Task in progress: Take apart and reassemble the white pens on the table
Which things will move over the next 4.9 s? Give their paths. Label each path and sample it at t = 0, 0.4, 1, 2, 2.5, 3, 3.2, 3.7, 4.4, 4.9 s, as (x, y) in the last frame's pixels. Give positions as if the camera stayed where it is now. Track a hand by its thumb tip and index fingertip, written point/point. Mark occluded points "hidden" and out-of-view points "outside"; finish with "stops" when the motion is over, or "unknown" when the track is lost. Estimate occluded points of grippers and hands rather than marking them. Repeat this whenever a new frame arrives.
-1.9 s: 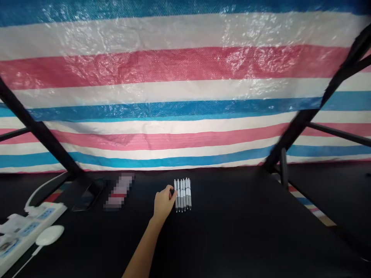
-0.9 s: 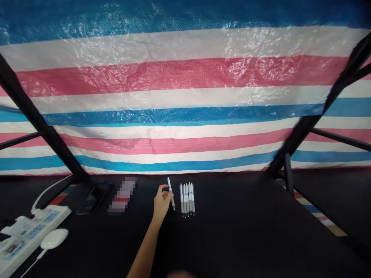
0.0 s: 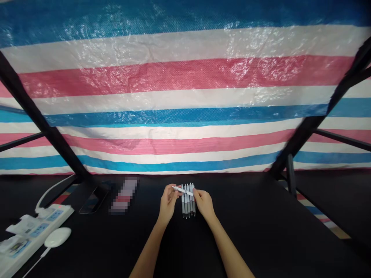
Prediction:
left hand: (177, 190)/(176, 186) (180, 195)/(181, 196) (174, 190)/(174, 198) (175, 191)/(174, 197) (168, 187)/(168, 195) (168, 188)/(168, 195) (168, 188)/(168, 195) (169, 188)/(169, 195) (175, 190)/(175, 197) (176, 190)/(175, 198)
right hand: (193, 188)/(196, 202) (196, 192)/(200, 205) (195, 191)/(195, 181) (193, 195)/(190, 191) (200, 191)/(197, 189) (200, 192)/(197, 190) (199, 192)/(196, 190) (198, 193)/(195, 191) (191, 195)/(188, 193) (193, 196)/(192, 191)

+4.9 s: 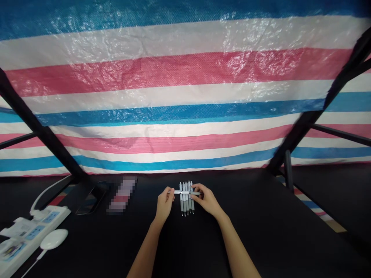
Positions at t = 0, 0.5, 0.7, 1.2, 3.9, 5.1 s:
white pen with grey grip: (185, 192) (185, 192) (185, 192) (185, 191) (173, 206) (170, 206)
left hand: (174, 189)/(173, 197) (173, 188)/(172, 197) (173, 188)/(172, 197) (172, 188)/(171, 198) (172, 186)/(172, 182) (170, 185)/(171, 182)
right hand: (192, 194)/(191, 189) (195, 193)/(196, 192) (197, 189)/(197, 193) (196, 191)/(196, 193) (224, 183)/(216, 176) (204, 180)/(200, 186)

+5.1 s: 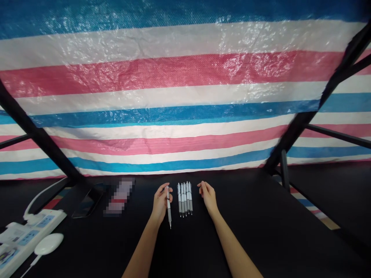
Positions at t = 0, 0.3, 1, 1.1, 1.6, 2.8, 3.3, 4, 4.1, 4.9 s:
white pen with grey grip: (169, 207) (168, 206) (165, 204) (163, 203) (166, 193) (160, 194) (159, 193) stops
white pen with grey grip: (180, 200) (180, 200) (180, 200) (180, 200) (180, 200) (183, 194) stops
left hand: (169, 186)/(169, 183) (168, 185)/(169, 181) (166, 184)/(167, 179) (164, 184)/(162, 178) (166, 193)/(168, 182) (162, 188)/(164, 185) (169, 190)/(171, 182) (173, 192)/(174, 194) (173, 191)/(173, 194) (170, 191)/(172, 191)
right hand: (202, 181)/(198, 187) (202, 181)/(198, 187) (202, 181)/(197, 188) (202, 181)/(198, 188) (201, 181)/(197, 188) (184, 201)/(185, 201) (191, 188)/(189, 191) (195, 187)/(201, 198) (194, 187)/(198, 198) (190, 190)/(188, 192)

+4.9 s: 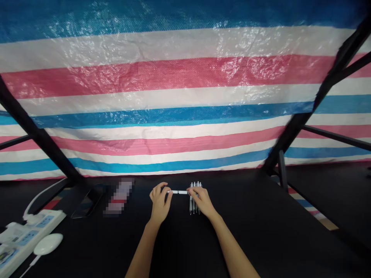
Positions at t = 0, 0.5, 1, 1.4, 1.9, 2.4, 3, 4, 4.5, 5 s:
right hand: (189, 191)/(187, 192) (189, 192)/(188, 194) (189, 192)/(187, 192) (195, 189)/(194, 188) (195, 190)/(193, 189) (192, 191)/(190, 191) (189, 192)/(186, 194) (194, 190)/(195, 193) stops

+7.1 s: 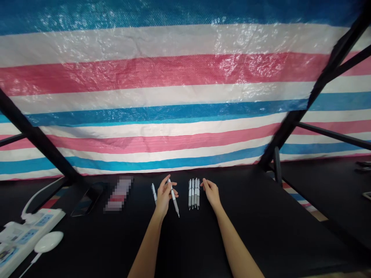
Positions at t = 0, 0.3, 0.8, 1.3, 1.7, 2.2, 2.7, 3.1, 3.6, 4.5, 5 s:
white pen with grey grip: (155, 195) (155, 195) (155, 195) (155, 195) (155, 195) (155, 195) (155, 195) (159, 190) (161, 190) (163, 188) (163, 188)
white pen with grey grip: (174, 198) (174, 200) (173, 197) (173, 200) (172, 198) (170, 199) (148, 189) (157, 190) (159, 187) (156, 196) (156, 196)
white pen with grey grip: (198, 194) (198, 194) (198, 194) (198, 194) (198, 194) (198, 194) (198, 194) (198, 194) (199, 192) (184, 186) (188, 187)
left hand: (172, 181)/(170, 175) (174, 182)/(172, 177) (172, 181)/(169, 174) (172, 182)/(171, 179) (171, 181)/(170, 177) (170, 181)/(169, 178) (153, 184)/(147, 179) (160, 190)/(160, 179) (164, 188)/(164, 178) (176, 187)/(181, 185) (175, 186)/(178, 183)
right hand: (203, 178)/(201, 187) (203, 178)/(201, 188) (203, 179)/(201, 188) (202, 179)/(201, 188) (201, 179)/(200, 188) (201, 179)/(200, 188) (201, 180)/(201, 190) (200, 189)/(199, 186) (201, 189)/(199, 188) (192, 185)/(188, 183) (197, 180)/(198, 192)

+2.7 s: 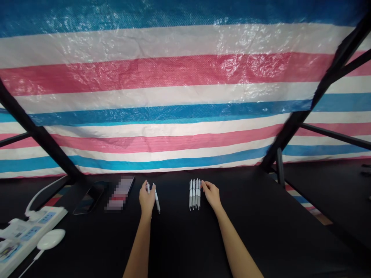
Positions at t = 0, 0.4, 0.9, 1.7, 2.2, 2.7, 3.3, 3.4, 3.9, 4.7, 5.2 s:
white pen with grey grip: (157, 199) (160, 190) (161, 190) (163, 187) stops
white pen with grey grip: (148, 189) (157, 190) (160, 187) (157, 196) stops
white pen with grey grip: (199, 195) (199, 195) (199, 193) (185, 186) (189, 187) (190, 190) (189, 189) (188, 189) (189, 190) (196, 193) (198, 194)
left hand: (154, 184)/(147, 179) (161, 190)/(160, 179) (165, 188)/(164, 178) (177, 188)/(181, 185) (176, 187)/(179, 183) (175, 185)/(173, 183) (179, 188)/(179, 188) (178, 189)/(178, 191) (177, 188)/(173, 198) (187, 195)/(186, 195) (190, 197)/(185, 207)
right hand: (202, 180)/(201, 190) (201, 190)/(200, 187) (202, 190)/(200, 189) (193, 185)/(189, 184) (197, 181)/(198, 192) (198, 182)/(200, 196) (199, 180)/(205, 194) (199, 180)/(205, 193) (199, 182)/(203, 196) (216, 176)/(214, 185) (220, 176)/(218, 189)

